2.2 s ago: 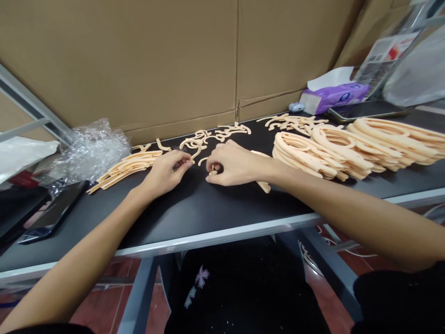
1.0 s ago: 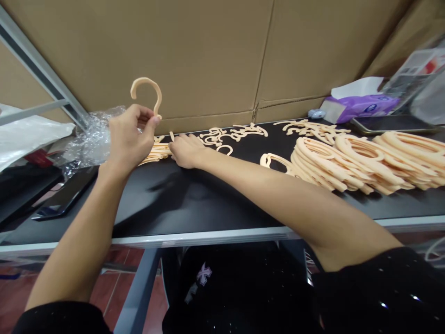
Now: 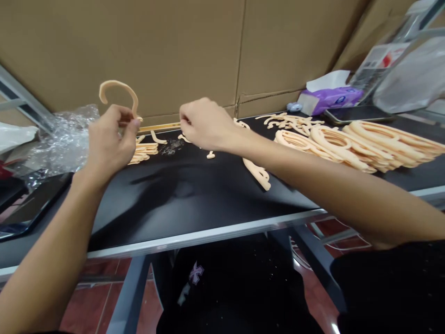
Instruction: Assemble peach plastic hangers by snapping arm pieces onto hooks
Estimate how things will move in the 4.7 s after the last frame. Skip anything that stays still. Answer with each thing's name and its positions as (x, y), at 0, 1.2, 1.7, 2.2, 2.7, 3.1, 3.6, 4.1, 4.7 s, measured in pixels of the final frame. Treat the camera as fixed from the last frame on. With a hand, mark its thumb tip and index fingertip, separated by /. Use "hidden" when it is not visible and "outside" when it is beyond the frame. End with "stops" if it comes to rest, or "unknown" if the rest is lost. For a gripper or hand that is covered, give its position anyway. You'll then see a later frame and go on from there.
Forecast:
peach hanger hook with one arm attached: (121, 94) (172, 128) (180, 131) (182, 151) (179, 160) (178, 161) (183, 166) stops
peach plastic hanger arm piece: (163, 126) (206, 138) (212, 124) (220, 129) (218, 130) (217, 133) (215, 141) stops
left hand: (141, 124)/(135, 124) (191, 149)/(179, 149) (200, 155)/(187, 154) (195, 162)/(190, 159) (188, 157)/(188, 159) (188, 160)/(190, 160) (184, 159)/(189, 162) (188, 160)/(192, 162) (188, 162)/(194, 161)
right hand: (187, 125)/(182, 129) (211, 108)/(208, 120) (197, 139)/(202, 147) (210, 142)/(206, 142) (206, 139)/(199, 141) (206, 143)/(199, 147) (205, 147)/(198, 151) (207, 145)/(198, 148) (205, 146)/(200, 148)

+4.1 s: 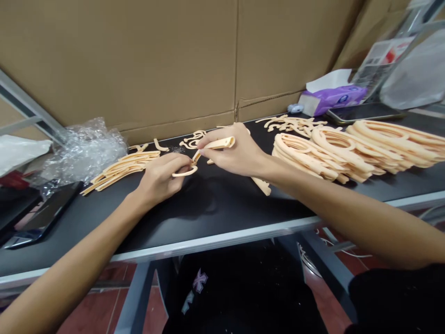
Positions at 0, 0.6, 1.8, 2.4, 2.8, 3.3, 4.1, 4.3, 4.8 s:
peach hanger hook with one arm attached: (186, 172) (184, 171) (184, 173) (181, 167) (179, 164) (161, 139) (166, 131) (172, 141) (179, 155)
peach plastic hanger arm piece: (215, 145) (215, 144) (216, 152) (216, 148) (214, 142) (206, 134) (203, 158) (202, 165) (200, 165)
left hand: (188, 166)/(193, 168) (188, 168)/(194, 167) (183, 166)/(192, 166) (183, 164)/(193, 161) (187, 161)/(190, 161) (184, 150)/(174, 150) (175, 151)/(170, 148) (178, 156)/(174, 155) (181, 162)/(180, 164)
right hand: (205, 151)/(197, 154) (204, 152)/(199, 154) (203, 153)/(194, 158) (204, 150)/(197, 154) (205, 146)/(199, 151) (205, 121)/(207, 125) (207, 157)/(208, 162) (207, 162)/(208, 168) (205, 161)/(206, 168)

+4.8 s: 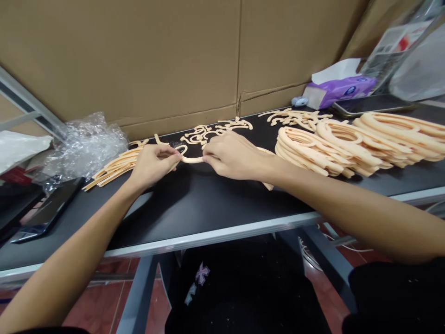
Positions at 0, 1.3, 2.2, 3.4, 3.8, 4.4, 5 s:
peach hanger hook with one arm attached: (180, 150) (202, 160) (196, 159) (187, 171) stops
peach plastic hanger arm piece: (202, 160) (218, 132) (211, 171) hidden hidden hidden (224, 172)
left hand: (182, 157)/(181, 160) (198, 164)/(202, 154) (193, 161)/(196, 161) (289, 204)/(274, 198) (273, 210)/(269, 209) (273, 207)/(271, 220) (143, 136)/(145, 137)
right hand: (207, 156)/(208, 163) (223, 120)/(224, 131) (222, 167)/(221, 175) unknown

